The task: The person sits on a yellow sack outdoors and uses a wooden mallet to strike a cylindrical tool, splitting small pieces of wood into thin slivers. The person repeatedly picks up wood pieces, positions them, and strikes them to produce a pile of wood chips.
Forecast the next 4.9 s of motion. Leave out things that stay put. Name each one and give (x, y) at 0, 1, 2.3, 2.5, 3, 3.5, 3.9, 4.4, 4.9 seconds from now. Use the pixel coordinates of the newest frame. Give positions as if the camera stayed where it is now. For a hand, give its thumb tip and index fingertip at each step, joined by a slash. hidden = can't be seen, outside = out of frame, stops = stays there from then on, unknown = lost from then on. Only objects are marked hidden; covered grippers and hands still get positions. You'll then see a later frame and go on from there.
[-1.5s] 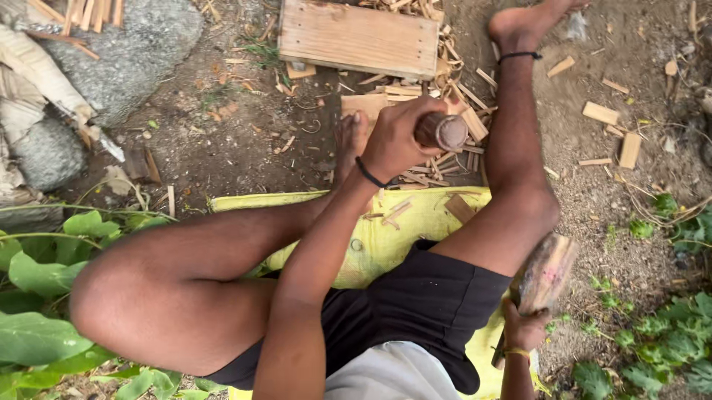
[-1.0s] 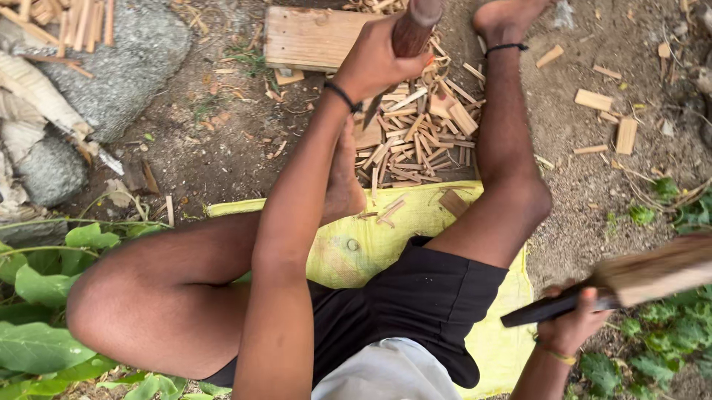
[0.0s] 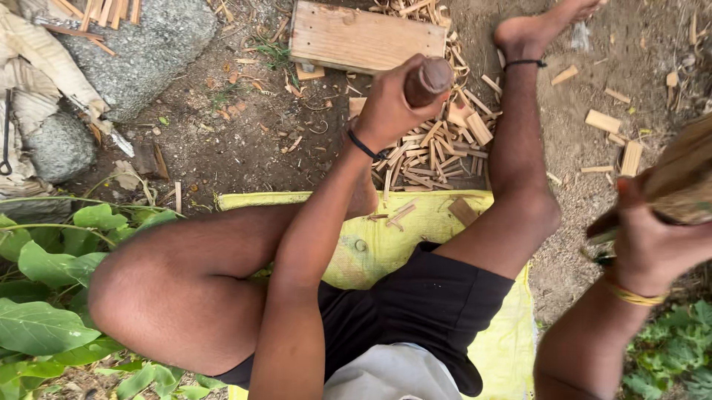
wooden mallet: (673, 187) (504, 91) (493, 79) (529, 71) (470, 92) (465, 91) (436, 104) (421, 105) (432, 78)
chisel with round brown handle: (425, 83) hidden hidden (409, 93) hidden hidden hidden hidden hidden
left hand: (446, 96)/(439, 63) (439, 99)/(425, 58) (402, 108)/(392, 90) (430, 104)/(417, 87) (409, 118)/(406, 103) (407, 126)/(396, 120) (398, 125)/(394, 113) (396, 130)/(387, 111) (400, 132)/(391, 118)
right hand: (629, 189)/(674, 181) (537, 159)/(598, 52) (529, 152)/(586, 53) (531, 136)/(636, 42) (515, 165)/(567, 62) (509, 164)/(542, 60) (485, 157)/(494, 64) (468, 159)/(477, 72) (463, 154)/(496, 70)

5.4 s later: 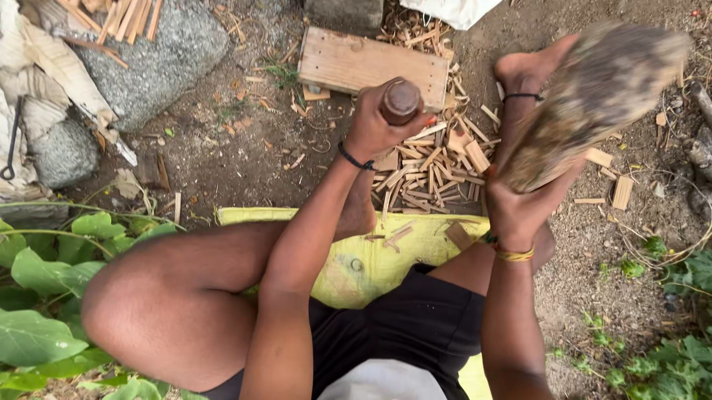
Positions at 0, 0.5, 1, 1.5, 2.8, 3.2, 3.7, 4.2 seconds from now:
wooden mallet: (578, 111) (599, 101) (583, 118) (600, 111) (477, 101) (527, 82) (504, 84) (494, 103)
chisel with round brown handle: (399, 103) (409, 116) (388, 44) (430, 114) hidden (403, 94) (405, 110) (400, 119)
left hand: (429, 122)/(416, 110) (440, 127)/(430, 106) (419, 51)/(406, 46) (445, 133)/(441, 107) (417, 112)/(418, 95) (419, 114)/(410, 91) (424, 122)/(409, 111) (421, 130)/(410, 116)
right hand: (494, 174)/(582, 141) (488, 172)/(584, 151) (492, 183)/(570, 155) (496, 173)/(586, 136) (515, 150)/(571, 65) (526, 148)/(648, 60) (504, 148)/(609, 64) (516, 171)/(564, 94)

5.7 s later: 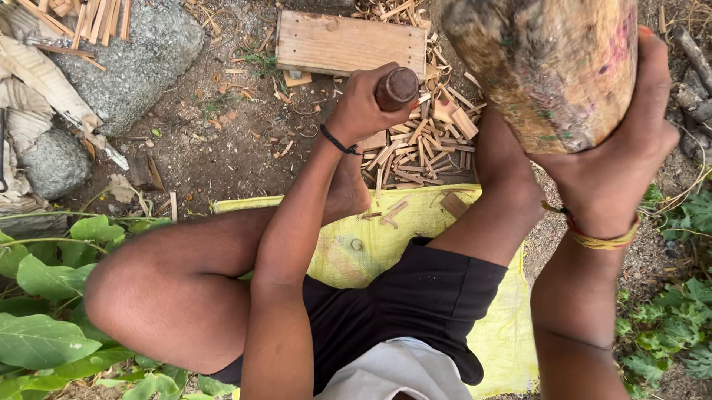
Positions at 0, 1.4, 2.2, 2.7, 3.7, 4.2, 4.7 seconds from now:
wooden mallet: (551, 69) (438, 122) (562, 285) (509, 302) (536, 263) stops
chisel with round brown handle: (395, 90) hidden (400, 85) (507, 119) (308, 87) (317, 95) (327, 103)
left hand: (416, 106)/(405, 83) (387, 132)/(382, 104) (430, 95)/(411, 84) (539, 134)/(528, 106) (327, 72)/(304, 64) (337, 90)/(317, 75) (339, 100)/(325, 88)
right hand: (527, 132)/(625, 58) (489, 154)/(489, 70) (528, 313)/(577, 310) (495, 322)/(514, 323) (381, 124)/(384, 117) (367, 131)/(369, 126) (444, 107)/(448, 110)

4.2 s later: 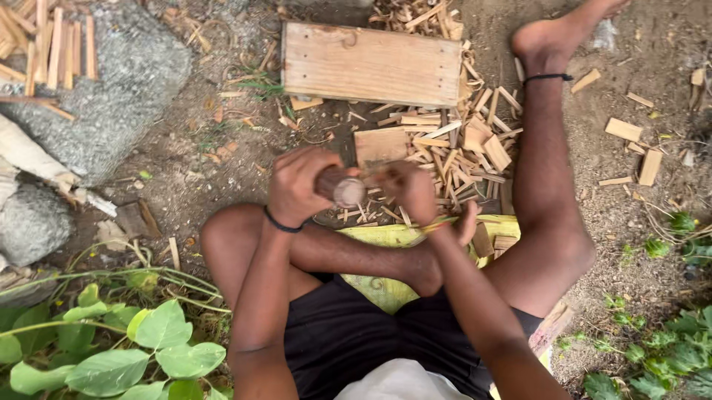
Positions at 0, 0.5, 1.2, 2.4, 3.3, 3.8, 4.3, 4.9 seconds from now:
chisel with round brown handle: (338, 187) (350, 195) outside (341, 156) (467, 136) (444, 111) (426, 117) (442, 141)
small narrow wood piece: hidden hidden outside (482, 211) (447, 211) hidden hidden hidden
left hand: (361, 179)/(339, 165) (364, 189)/(348, 179) (540, 391)/outside (350, 167)/(337, 141) (487, 156)/(487, 119) (487, 134)/(474, 125) (460, 137)/(445, 122) (467, 163)/(460, 127)
right hand: (385, 181)/(387, 174) (473, 155)/(477, 156) (522, 260)/(526, 242) (409, 165)/(407, 150) (472, 162)/(475, 153) (466, 184)/(466, 177) (468, 183)/(466, 176) (619, 135)/(616, 110)

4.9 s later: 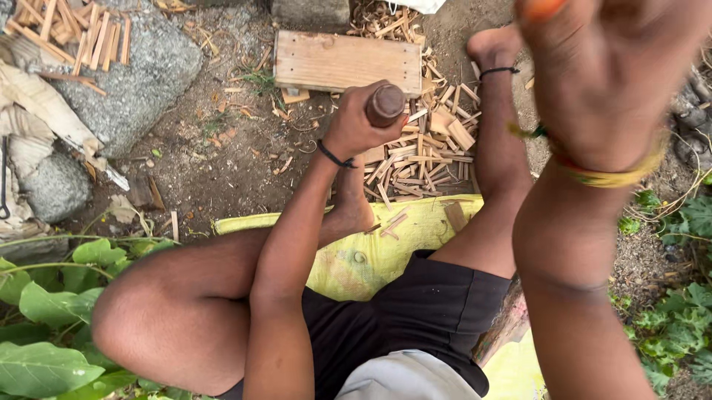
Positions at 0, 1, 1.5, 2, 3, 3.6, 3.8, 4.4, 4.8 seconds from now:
chisel with round brown handle: (384, 106) (367, 103) (359, 102) (394, 127) (386, 130) (382, 129) (399, 129) (384, 129) hidden
left hand: (406, 123)/(398, 94) (401, 128)/(393, 108) (389, 139)/(375, 104) (409, 144)/(403, 117) (403, 146)/(401, 120) (402, 144)/(399, 116) (409, 147)/(408, 119) (406, 147)/(402, 108) (399, 137)/(396, 107)
right hand: (453, 31)/(459, 23) (303, 107)/(345, 102) (363, 79)/(378, 84) (414, 85)/(425, 61) (342, 54)/(351, 71) (388, 54)/(369, 64) (431, 76)/(394, 67) (359, 74)/(349, 81) (334, 98)/(347, 103)

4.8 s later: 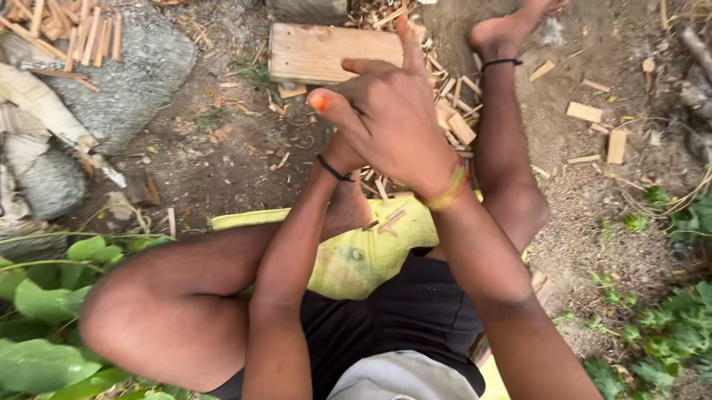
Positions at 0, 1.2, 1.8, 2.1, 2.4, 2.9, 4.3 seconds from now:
chisel with round brown handle: hidden (373, 142) (282, 124) (280, 133) (285, 133) (305, 134) (332, 144)
small narrow wood piece: hidden hidden (384, 183) (376, 158) (373, 163) (391, 169) hidden
left hand: (401, 142)/(398, 112) (396, 151)/(391, 133) (325, 109)/(308, 103) (325, 121)/(308, 115) (325, 122)/(311, 117) (345, 128)/(332, 121) (362, 137)/(350, 130)
right hand: (330, 105)/(345, 109) (349, 97)/(349, 110) (384, 183)/(387, 182) (377, 166)/(377, 152) (366, 163)/(369, 155) (391, 179)/(391, 160) (462, 142)/(475, 134)

